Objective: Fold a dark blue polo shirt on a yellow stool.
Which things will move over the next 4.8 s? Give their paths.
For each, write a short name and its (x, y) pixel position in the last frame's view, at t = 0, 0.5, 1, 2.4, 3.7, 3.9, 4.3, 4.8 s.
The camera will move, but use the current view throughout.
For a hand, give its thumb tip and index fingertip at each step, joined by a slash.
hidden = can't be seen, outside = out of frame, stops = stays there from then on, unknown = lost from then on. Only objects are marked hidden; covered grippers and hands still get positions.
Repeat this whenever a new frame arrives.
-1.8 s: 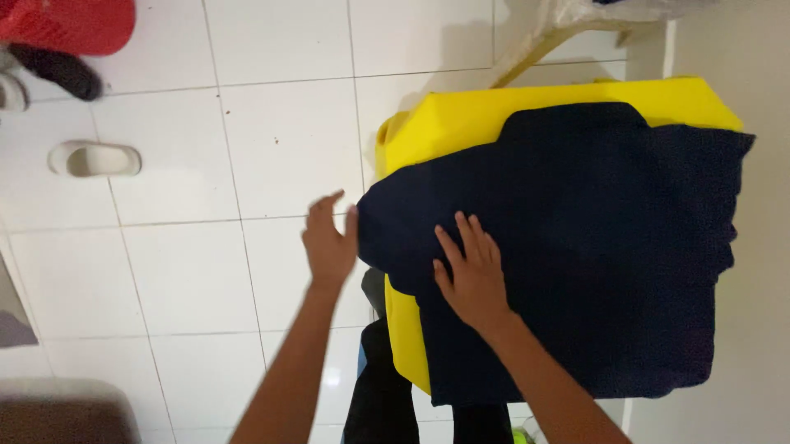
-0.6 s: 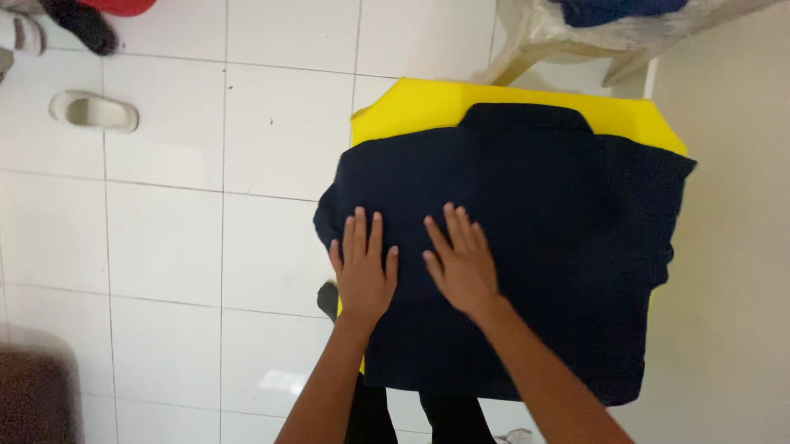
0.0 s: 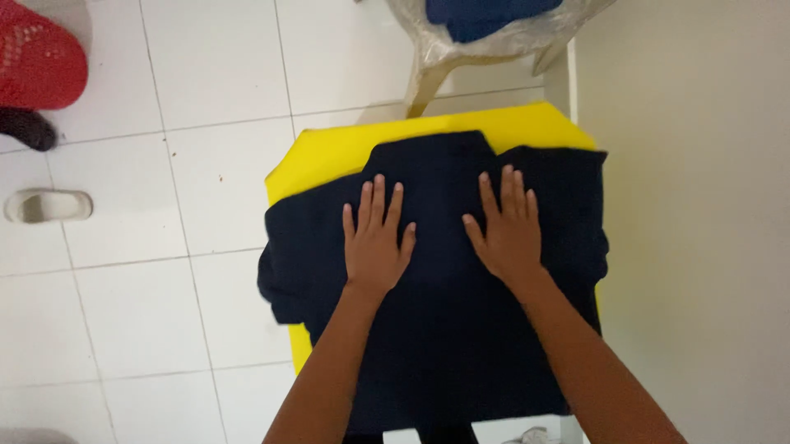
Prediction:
dark blue polo shirt: (442, 274) (442, 274) (442, 274) (442, 274) (450, 260) stops
left hand: (408, 226)/(392, 186) (415, 220)/(401, 179) (417, 225)/(404, 182) (422, 223)/(409, 182) (487, 165)/(505, 134) (496, 168)/(503, 132) (548, 231)/(537, 193) (549, 230)/(538, 190)
right hand: (468, 217)/(487, 174) (499, 195)/(520, 155) (505, 193)/(526, 151) (508, 202)/(528, 157) (596, 177)/(600, 170) (629, 161)/(626, 158) (600, 227)/(602, 206) (609, 249)/(621, 221)

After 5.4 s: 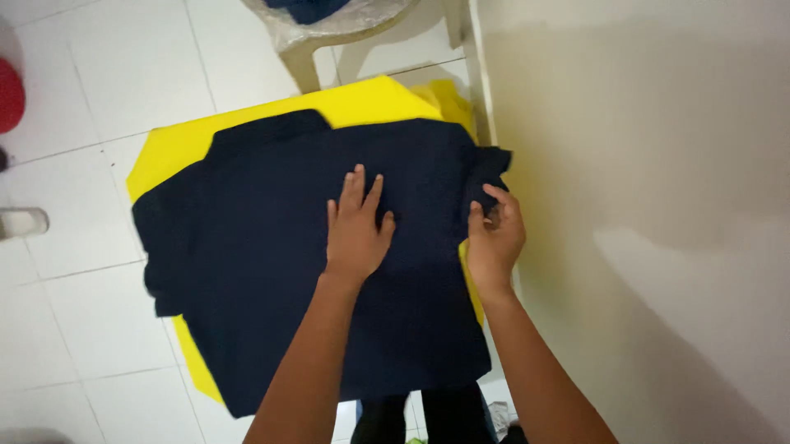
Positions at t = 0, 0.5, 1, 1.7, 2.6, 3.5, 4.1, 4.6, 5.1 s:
dark blue polo shirt: (315, 253) (265, 264) (250, 261) (254, 261) (271, 255) (274, 258) (255, 266) (260, 261) (257, 271)
left hand: (390, 215)/(376, 175) (290, 228)/(312, 215) (319, 258)/(307, 233) (342, 311)/(343, 283) (386, 334)/(397, 325) (382, 396)/(395, 393) (386, 359)/(371, 348) (371, 354)/(367, 351) (379, 358)/(358, 335)
right hand: (473, 205)/(487, 187) (322, 286)/(302, 250) (333, 303)/(322, 287) (383, 332)/(381, 308) (427, 390)/(430, 370) outside/(399, 429) (405, 376)/(409, 366) (406, 388)/(405, 386) (402, 375)/(409, 363)

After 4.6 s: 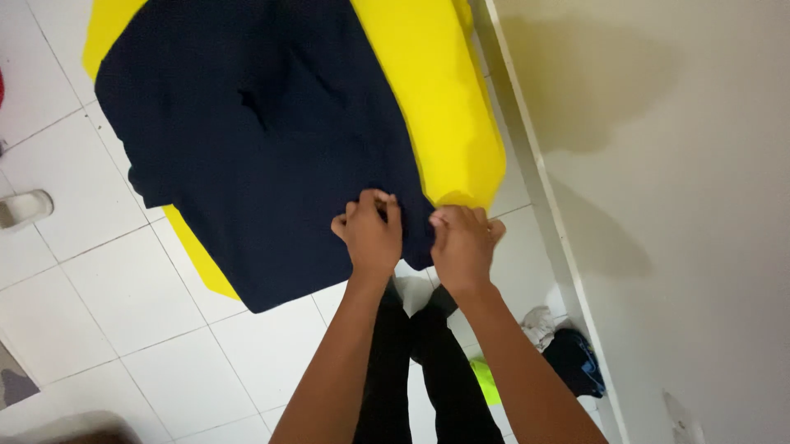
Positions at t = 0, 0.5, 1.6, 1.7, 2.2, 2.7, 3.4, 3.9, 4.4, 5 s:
dark blue polo shirt: (265, 123) (264, 125) (261, 102) (263, 105) (261, 106) (261, 93) (267, 108) (242, 79) (253, 90) (255, 83)
left hand: (393, 201)/(389, 202) (401, 194)/(376, 178) (388, 166)/(380, 171) (386, 166)/(379, 172) (384, 167)/(379, 172) (380, 165)/(375, 173) (361, 121)/(348, 137) (290, 84)/(252, 95) outside outside
right hand: (433, 223)/(433, 221) (426, 202)/(430, 190) (399, 152)/(405, 141) (405, 144)/(407, 137) (387, 144)/(392, 136) (412, 122)/(421, 119) (396, 108)/(409, 103) (379, 67)/(383, 54) (350, 15)/(350, 3) (340, 15)/(347, 3)

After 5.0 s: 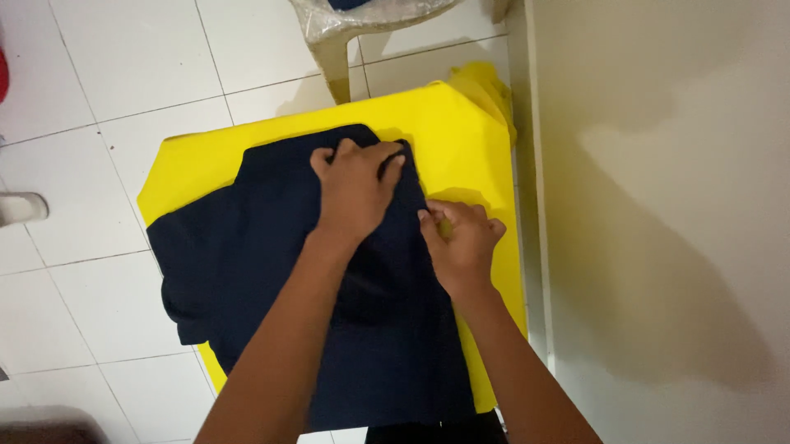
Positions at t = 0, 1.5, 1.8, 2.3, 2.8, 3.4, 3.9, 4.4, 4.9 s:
dark blue polo shirt: (315, 277) (299, 209) (309, 209) (310, 205) (295, 196) (310, 232) (293, 345) (284, 341) (284, 341)
left hand: (401, 167)/(397, 150) (452, 386)/(433, 352) (456, 434)/(435, 422) outside outside/(428, 443) outside unknown
right hand: (420, 218)/(429, 203) (459, 388)/(480, 350) outside/(507, 412) outside/(492, 428) outside outside unknown

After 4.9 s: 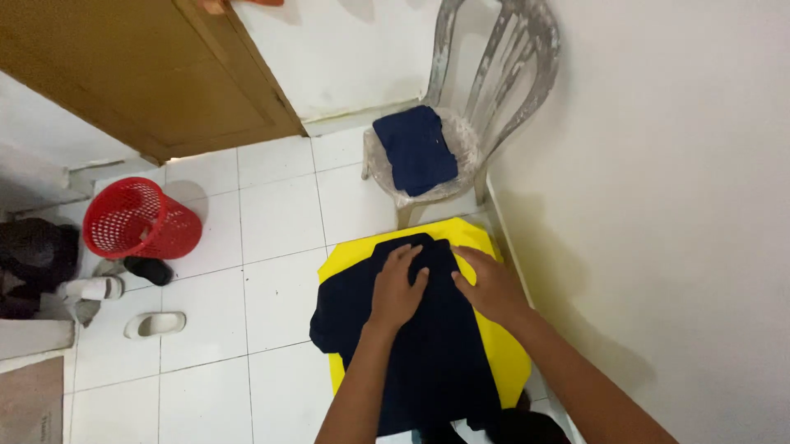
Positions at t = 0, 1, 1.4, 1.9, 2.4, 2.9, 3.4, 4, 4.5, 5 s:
dark blue polo shirt: (405, 333) (390, 301) (393, 299) (394, 286) (393, 289) (387, 292) (387, 292) (381, 289) (389, 287) (389, 291)
left hand: (426, 272)/(419, 247) (404, 265)/(377, 272) (392, 266)/(380, 269) (431, 271)/(416, 262) (447, 276)/(427, 255) (393, 285)/(391, 292) (406, 279)/(396, 268) (385, 274)/(372, 266) (441, 292)/(430, 274) (454, 304)/(440, 288)
right hand: (454, 276)/(454, 249) (419, 253)/(409, 242) (408, 260)/(392, 242) (434, 241)/(422, 239) (447, 260)/(451, 250) (403, 248)/(397, 235) (411, 269)/(403, 254) (398, 263)/(390, 250) (434, 257)/(436, 251) (428, 282)/(420, 263)

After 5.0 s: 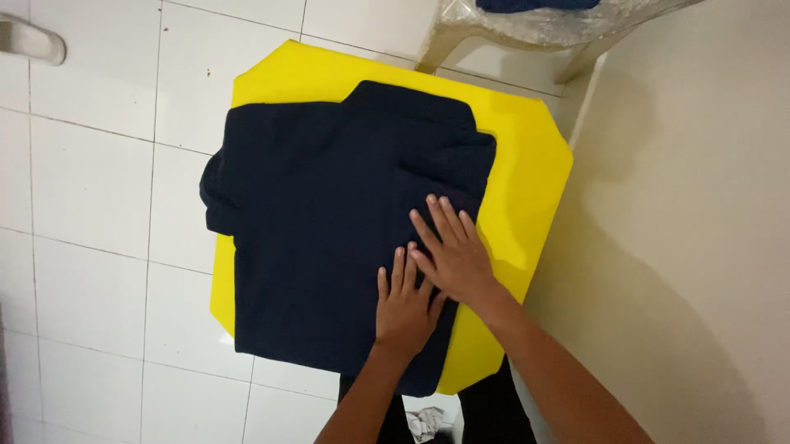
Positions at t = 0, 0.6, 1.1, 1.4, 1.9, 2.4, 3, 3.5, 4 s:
dark blue polo shirt: (346, 232) (343, 230) (367, 226) (390, 220) (391, 202) (395, 211) (366, 299) stops
left hand: (444, 293)/(434, 256) (413, 324)/(406, 291) (419, 358)/(409, 341) (431, 367)/(421, 359) (431, 356)/(421, 358) (447, 350)/(449, 319) outside/(435, 395) outside outside
right hand: (417, 246)/(417, 207) (414, 254)/(414, 214) (440, 341)/(442, 314) (451, 351)/(469, 326) (479, 351)/(493, 327) (457, 348)/(461, 319) (439, 415)/(455, 357) outside outside/(198, 435)

